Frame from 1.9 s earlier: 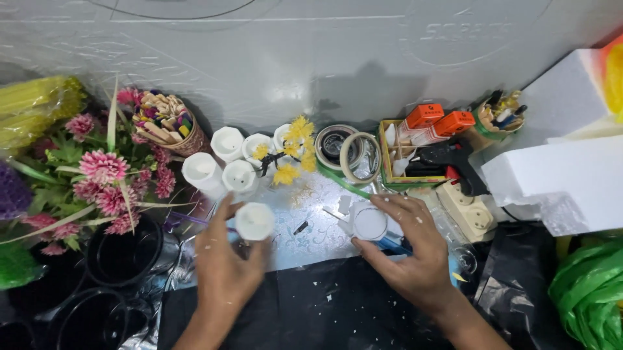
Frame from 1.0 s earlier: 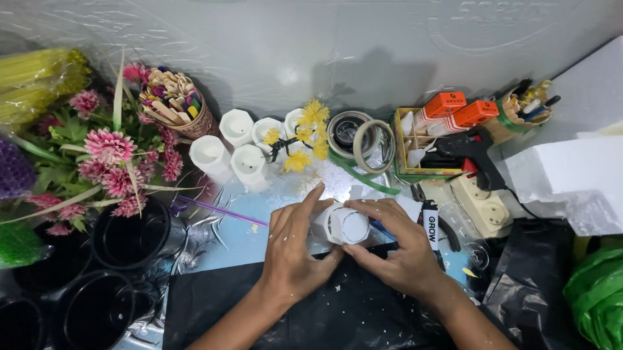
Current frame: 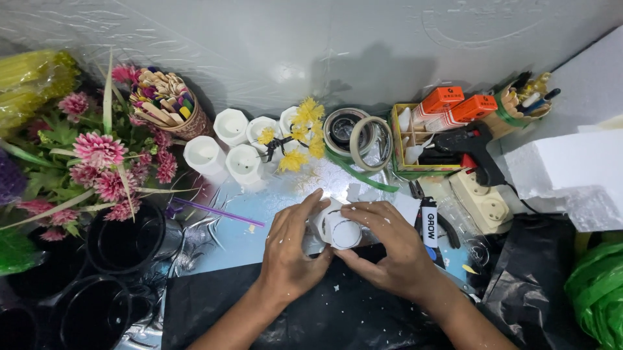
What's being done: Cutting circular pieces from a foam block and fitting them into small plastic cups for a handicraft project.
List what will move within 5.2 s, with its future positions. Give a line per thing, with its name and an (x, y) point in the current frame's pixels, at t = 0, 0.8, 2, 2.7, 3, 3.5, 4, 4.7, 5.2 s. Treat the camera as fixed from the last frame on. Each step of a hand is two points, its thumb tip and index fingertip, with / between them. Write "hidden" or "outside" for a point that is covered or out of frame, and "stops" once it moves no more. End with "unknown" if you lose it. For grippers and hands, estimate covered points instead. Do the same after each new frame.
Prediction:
white faceted plastic cup: (324, 224) (324, 221) (297, 199) stops
small white foam piece: (344, 232) (339, 231) (357, 219) (317, 205) (324, 211) (332, 219) (337, 232) (342, 235) (340, 236)
blue utility knife: (393, 232) (393, 232) (393, 232) (379, 221) (376, 219) (389, 201) (380, 241) (371, 246) (376, 243)
left hand: (334, 237)/(318, 194) (333, 243)/(319, 191) (310, 223)/(276, 177) (321, 216)/(315, 194) (329, 226)/(325, 200) (337, 238)/(334, 208) (352, 246)/(349, 216) (359, 253)/(350, 219) (356, 252)/(349, 219)
right hand: (337, 249)/(342, 212) (329, 247)/(338, 208) (347, 243)/(364, 202) (376, 232)/(379, 208) (380, 231)/(381, 216) (399, 214)/(388, 204) (366, 251)/(372, 236) (356, 256)/(369, 239) (361, 253)/(376, 239)

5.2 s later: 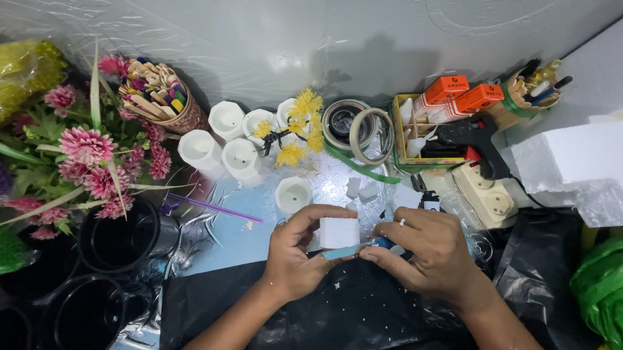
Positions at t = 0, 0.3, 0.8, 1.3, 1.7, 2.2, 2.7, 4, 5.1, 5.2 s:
white faceted plastic cup: (293, 195) (293, 195) (293, 195) (293, 195) (293, 195) (293, 195) (293, 195) (293, 195) (306, 205) (309, 207)
small white foam piece: (340, 233) (339, 234) (342, 238) (346, 242) (349, 247) (350, 252) (352, 255) (349, 238) (337, 211) (334, 211)
blue utility knife: (378, 244) (379, 244) (382, 243) (387, 244) (388, 246) (393, 242) (414, 227) hidden (407, 241) (407, 241)
left hand: (357, 250)/(349, 216) (357, 250)/(348, 216) (360, 257)/(351, 221) (362, 264)/(355, 229) (364, 268)/(358, 232) (365, 271)/(360, 237) (366, 273)/(359, 236) (335, 235)/(339, 213) (318, 225)/(312, 179) (321, 227)/(314, 182)
right hand: (361, 250)/(377, 236) (363, 250)/(379, 235) (364, 251)/(377, 236) (366, 254)/(381, 236) (366, 257)/(378, 240) (368, 257)/(382, 236) (392, 234)/(397, 225) (353, 259)/(347, 206) (342, 232)/(345, 194) (338, 232)/(341, 198)

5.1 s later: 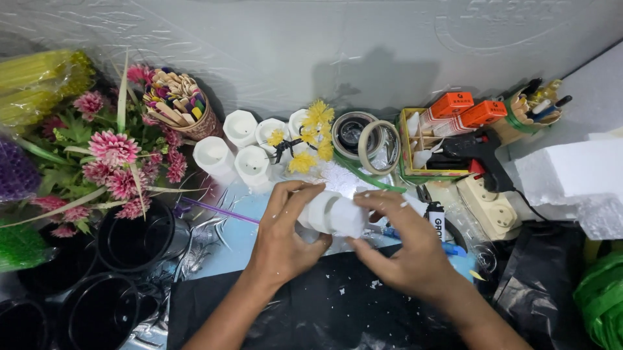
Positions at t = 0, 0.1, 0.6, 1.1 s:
left hand: (327, 231)/(323, 187) (330, 233)/(325, 189) (331, 231)/(328, 191) (343, 234)/(334, 191)

